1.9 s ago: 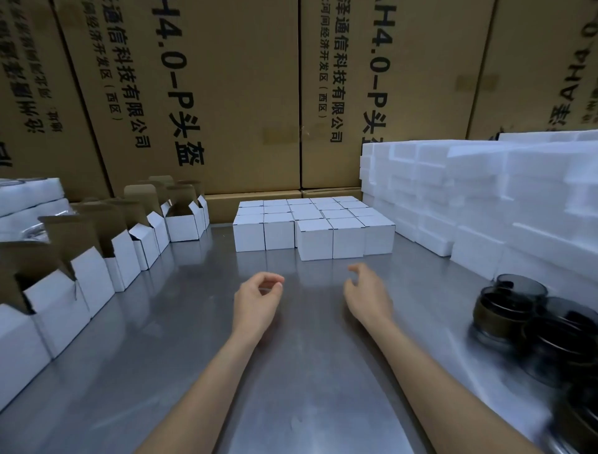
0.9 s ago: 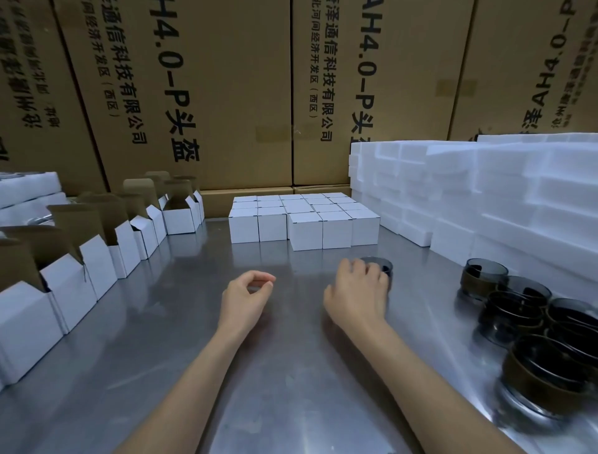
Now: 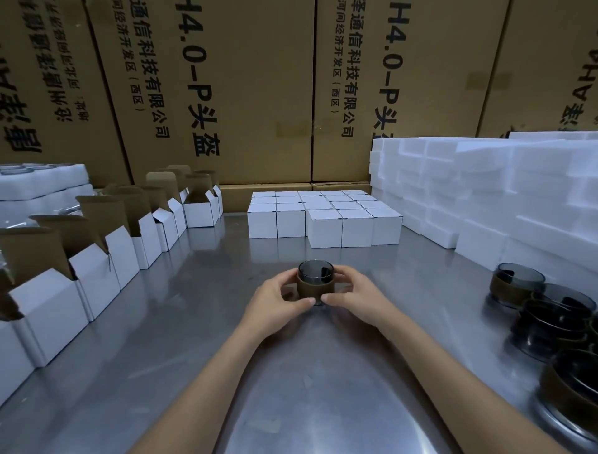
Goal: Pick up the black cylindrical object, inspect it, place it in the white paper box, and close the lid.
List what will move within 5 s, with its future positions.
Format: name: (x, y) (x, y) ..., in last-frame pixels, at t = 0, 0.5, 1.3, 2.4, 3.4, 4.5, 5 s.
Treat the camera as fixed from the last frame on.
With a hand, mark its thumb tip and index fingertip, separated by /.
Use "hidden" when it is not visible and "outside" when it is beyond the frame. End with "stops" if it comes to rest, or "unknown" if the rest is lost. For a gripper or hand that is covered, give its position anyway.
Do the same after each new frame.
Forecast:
left hand: (314, 302)/(305, 268) (317, 309)/(307, 269) (316, 299)/(303, 248) (312, 281)/(308, 270) (314, 297)/(310, 254) (309, 297)/(303, 258) (315, 300)/(305, 263)
right hand: (320, 299)/(321, 269) (316, 307)/(322, 269) (319, 282)/(319, 267) (318, 292)/(320, 277) (317, 293)/(320, 254) (317, 294)/(321, 250) (313, 298)/(313, 257)

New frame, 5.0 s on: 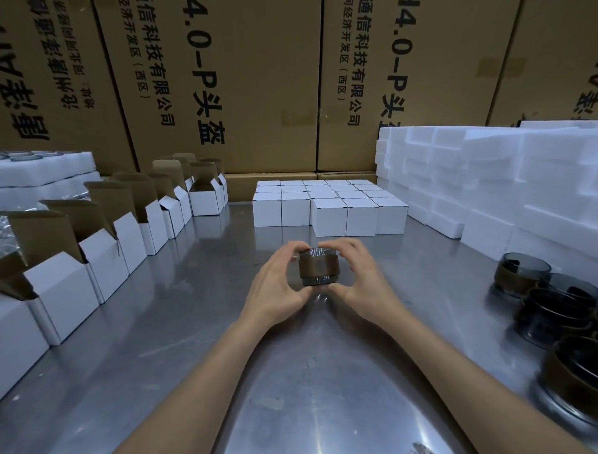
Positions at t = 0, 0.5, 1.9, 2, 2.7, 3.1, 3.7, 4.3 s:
dark glass cup with brown band: (319, 266) (311, 275) (299, 290) stops
white paper box: (206, 198) (206, 198) (206, 198) (206, 198) (204, 192) (219, 213) (279, 238) (288, 241)
left hand: (320, 286)/(310, 250) (304, 296)/(304, 267) (223, 219)/(217, 205) (223, 215)/(219, 201) (226, 211)/(218, 200) (247, 216)/(240, 203) (299, 209)/(301, 216) (288, 222)/(264, 209)
right hand: (317, 285)/(318, 244) (316, 292)/(319, 264) (292, 249)/(290, 258) (291, 251)/(289, 259) (289, 255)/(287, 261) (293, 250)/(292, 261) (314, 225)/(311, 233) (303, 226)/(305, 221)

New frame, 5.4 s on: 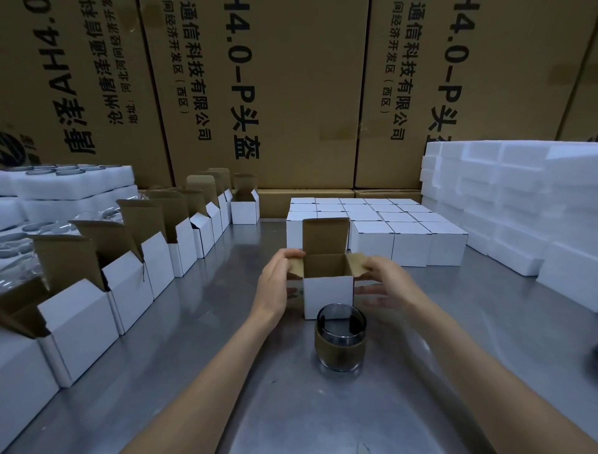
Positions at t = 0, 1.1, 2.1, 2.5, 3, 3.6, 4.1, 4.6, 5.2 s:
dark glass cup with brown band: (340, 338) (339, 240) (335, 276) (335, 276) hidden hidden hidden hidden hidden
white paper box: (328, 286) (335, 290) (336, 292) (336, 292) (334, 298) stops
left hand: (287, 258)/(306, 255) (334, 293)/(311, 247) (309, 258)/(313, 246) (313, 249)/(326, 240) (326, 264)/(317, 241) (326, 269)/(335, 267) (335, 275)/(337, 262) (334, 282)/(336, 266) (330, 281)/(336, 267)
right hand: (361, 263)/(355, 266) (348, 235)/(338, 233) (363, 261)/(360, 247) (361, 249)/(355, 254) (339, 265)/(340, 258) (349, 261)/(331, 260) (344, 266)/(330, 261) (341, 273)/(331, 262) (343, 283)/(330, 269)

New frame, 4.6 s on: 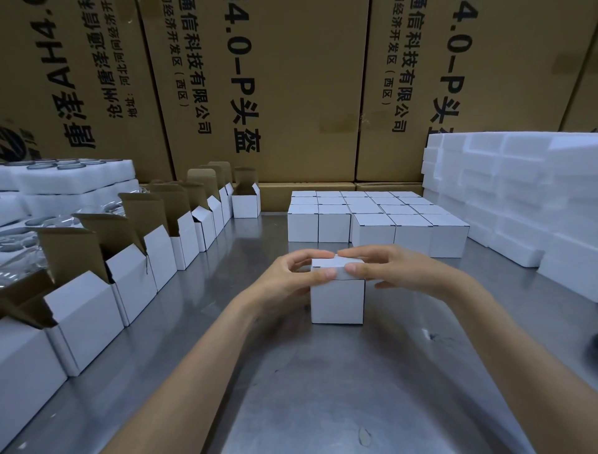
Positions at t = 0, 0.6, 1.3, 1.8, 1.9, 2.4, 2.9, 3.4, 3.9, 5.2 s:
white paper box: (337, 293) (338, 293) (331, 257) (336, 236) stops
dark glass cup with brown band: hidden hidden hidden hidden hidden hidden outside outside outside (349, 299)
left hand: (335, 273)/(337, 258) (331, 273)/(338, 258) (332, 262)/(313, 252) (336, 243)/(313, 238) (338, 243)/(317, 241) (337, 244)/(319, 247) (324, 263)/(327, 262) (319, 295)/(326, 298) (322, 300)/(329, 304) (343, 319)/(333, 275)
right hand: (343, 264)/(333, 254) (344, 274)/(332, 261) (369, 251)/(382, 231) (419, 234)/(448, 223) (430, 234)/(461, 231) (394, 237)/(440, 221) (416, 266)/(418, 256) (497, 304)/(527, 288) (530, 312)/(547, 290) (376, 305)/(370, 278)

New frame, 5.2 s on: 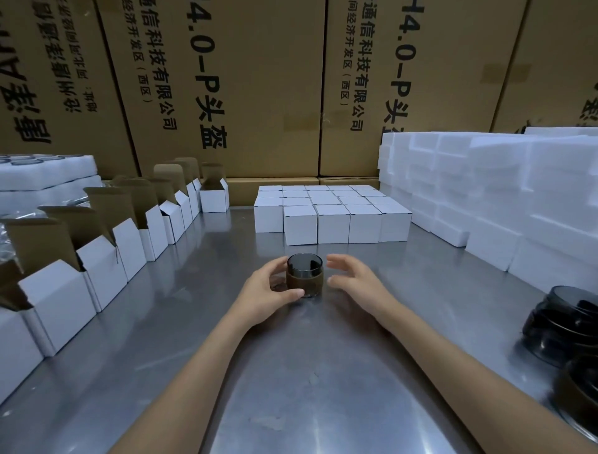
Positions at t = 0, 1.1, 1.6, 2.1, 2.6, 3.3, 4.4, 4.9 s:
left hand: (301, 293)/(293, 257) (299, 295)/(297, 261) (311, 282)/(298, 249) (300, 256)/(294, 289) (305, 288)/(297, 257) (302, 288)/(295, 251) (303, 288)/(301, 252) (304, 288)/(301, 252)
right hand: (330, 281)/(325, 258) (306, 297)/(315, 261) (321, 259)/(314, 267) (318, 259)/(319, 298) (311, 288)/(314, 258) (312, 291)/(316, 247) stops

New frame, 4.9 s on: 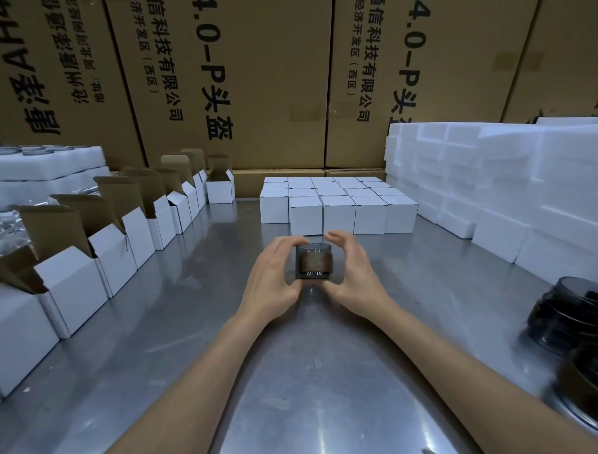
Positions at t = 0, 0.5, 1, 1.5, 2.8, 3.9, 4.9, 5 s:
dark glass cup with brown band: (314, 261) (312, 259) (314, 265) (309, 270) (319, 288) stops
white paper box: (221, 187) (221, 187) (221, 187) (221, 187) (221, 187) (221, 181) (293, 232) (295, 234)
left hand: (309, 276)/(307, 241) (314, 277)/(302, 241) (323, 284)/(305, 245) (321, 276)/(303, 253) (242, 218)/(238, 208) (247, 188)/(238, 183) (314, 215)/(312, 223) (303, 212)/(300, 205)
right hand: (314, 280)/(325, 234) (314, 277)/(320, 231) (320, 282)/(325, 249) (303, 297)/(322, 256) (294, 234)/(302, 253) (297, 230)/(303, 245) (328, 232)/(327, 234) (325, 229)/(325, 233)

